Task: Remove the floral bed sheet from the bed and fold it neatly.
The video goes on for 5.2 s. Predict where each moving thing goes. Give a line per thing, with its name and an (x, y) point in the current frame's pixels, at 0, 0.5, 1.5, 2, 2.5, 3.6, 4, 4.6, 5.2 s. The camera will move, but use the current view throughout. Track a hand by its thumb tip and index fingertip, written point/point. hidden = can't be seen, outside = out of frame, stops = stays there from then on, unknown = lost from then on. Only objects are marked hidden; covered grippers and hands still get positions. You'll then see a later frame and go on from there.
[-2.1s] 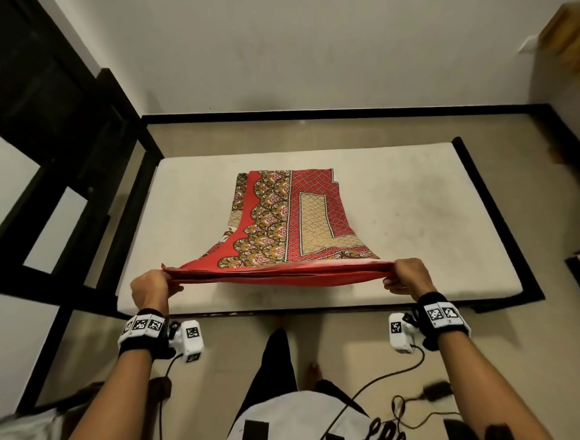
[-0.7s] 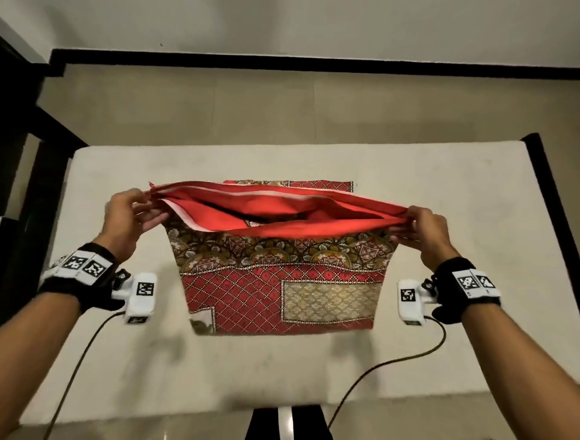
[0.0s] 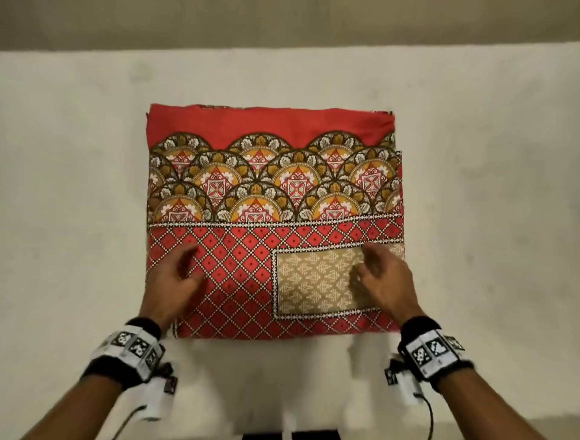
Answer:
red floral bed sheet: (275, 222) (275, 222) (275, 223) (277, 228) (214, 223) (214, 231) (196, 222) (205, 221) (202, 222)
left hand: (201, 273)/(199, 246) (221, 342)/(210, 300) (280, 326)/(274, 320) (314, 304)/(308, 284) (147, 295)/(173, 292) (183, 274)/(185, 270) (134, 284)/(140, 275) (170, 298)/(154, 297) (161, 313)/(164, 300)
right hand: (357, 269)/(361, 248) (346, 332)/(347, 307) (351, 311)/(349, 315) (383, 306)/(396, 295) (177, 337)/(167, 332) (182, 178)/(204, 141) (146, 133)/(156, 130) (185, 269)/(183, 233) (224, 345)/(227, 286)

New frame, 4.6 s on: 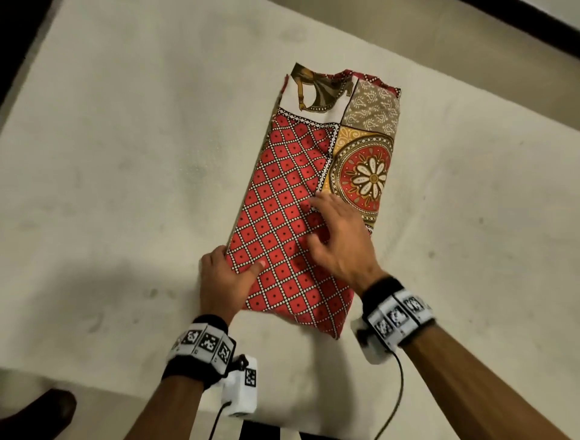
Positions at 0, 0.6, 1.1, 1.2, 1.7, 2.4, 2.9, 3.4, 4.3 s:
red floral bed sheet: (310, 195) (313, 195) (298, 254) (301, 252) (305, 253) (300, 248) (312, 259) (325, 193) (328, 190)
left hand: (266, 259)/(236, 253) (260, 271)/(260, 260) (247, 353)/(230, 336) (242, 327)/(228, 300) (337, 277)/(350, 247) (232, 307)/(272, 265) (248, 256)/(266, 271) (271, 196)/(271, 206) (319, 195)/(306, 163)
right hand: (311, 235)/(312, 199) (310, 324)/(322, 267) (333, 378)/(321, 363) (332, 383)/(321, 355) (358, 327)/(347, 284) (339, 329)/(325, 293) (369, 291)/(347, 280) (385, 205)/(390, 205) (331, 194)/(349, 165)

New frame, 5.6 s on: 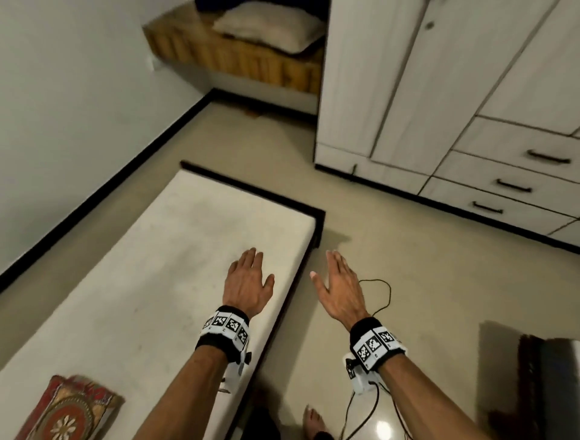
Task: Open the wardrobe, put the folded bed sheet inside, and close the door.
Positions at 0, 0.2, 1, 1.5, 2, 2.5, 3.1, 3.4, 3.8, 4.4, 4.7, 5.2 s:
light wood wardrobe door with black handle: (453, 68) (453, 68) (453, 68) (453, 68) outside (536, 7) outside outside (447, 171) stops
left hand: (272, 275)/(259, 254) (317, 231)/(306, 213) (418, 65)/(415, 48) (432, 1)/outside outside outside (573, 33)/outside (558, 42)/(569, 29) (466, 71)/(466, 62) (261, 149)/(251, 153) (166, 253)/(159, 256) outside
right hand: (315, 272)/(331, 251) (357, 235)/(372, 221) (451, 66)/(471, 58) outside outside outside outside outside (491, 62)/(525, 57) (267, 144)/(271, 132) (183, 237)/(179, 223) (97, 360)/(99, 348)

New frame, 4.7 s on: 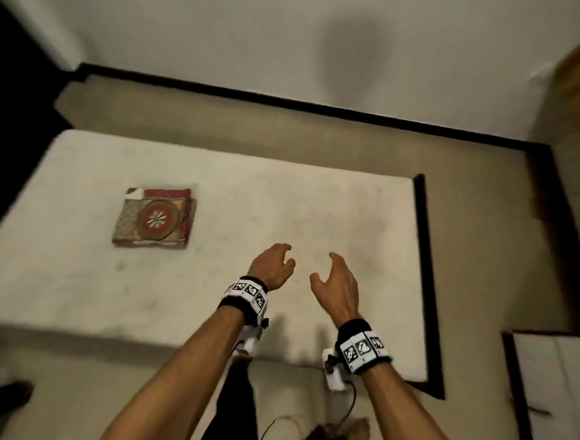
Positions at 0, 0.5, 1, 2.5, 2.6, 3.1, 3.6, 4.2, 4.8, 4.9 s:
red floral bed sheet: (155, 218) (155, 218) (155, 218) (206, 242) (224, 248) (383, 335) outside outside hidden hidden
left hand: (302, 263)/(298, 250) (121, 247)/(116, 241) (119, 243)/(117, 243) (191, 249)/(192, 245) (204, 254)/(202, 249) (366, 348)/(367, 331) outside outside unknown
right hand: (325, 278)/(342, 259) (184, 252)/(198, 241) (171, 240)/(180, 238) (213, 259)/(219, 261) (228, 269)/(234, 270) outside/(433, 430) outside outside unknown

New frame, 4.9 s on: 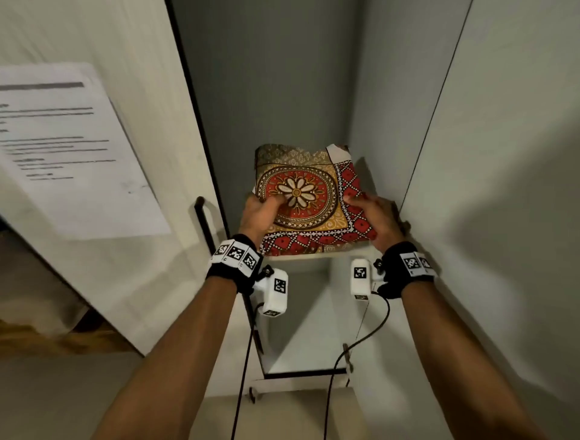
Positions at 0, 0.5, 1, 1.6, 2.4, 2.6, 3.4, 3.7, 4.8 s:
red floral bed sheet: (308, 200) (308, 217) (307, 219) (307, 219) (307, 219) (307, 219) hidden hidden hidden
light wood wardrobe door with black handle: (503, 236) (503, 236) (503, 236) (503, 236) (480, 241) (457, 254) (339, 184) (321, 175) (274, 367)
left hand: (288, 195)/(269, 193) (309, 245)/(294, 218) (301, 265)/(296, 238) (390, 387)/(384, 337) outside/(530, 412) outside/(479, 416) (233, 277)/(186, 266) (232, 248)/(192, 245) outside
right hand: (342, 200)/(348, 195) (336, 222)/(343, 209) (342, 247)/(350, 233) (474, 402)/(471, 382) outside outside (246, 292)/(249, 295) (239, 262)/(244, 265) outside

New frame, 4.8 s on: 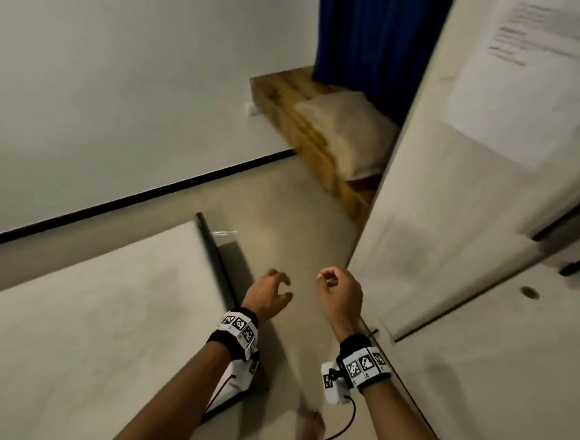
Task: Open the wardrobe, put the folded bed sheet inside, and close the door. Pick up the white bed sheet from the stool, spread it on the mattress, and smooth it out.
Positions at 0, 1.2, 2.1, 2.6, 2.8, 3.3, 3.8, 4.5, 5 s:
left hand: (289, 296)/(286, 285) outside unknown
right hand: (320, 278)/(321, 276) outside unknown

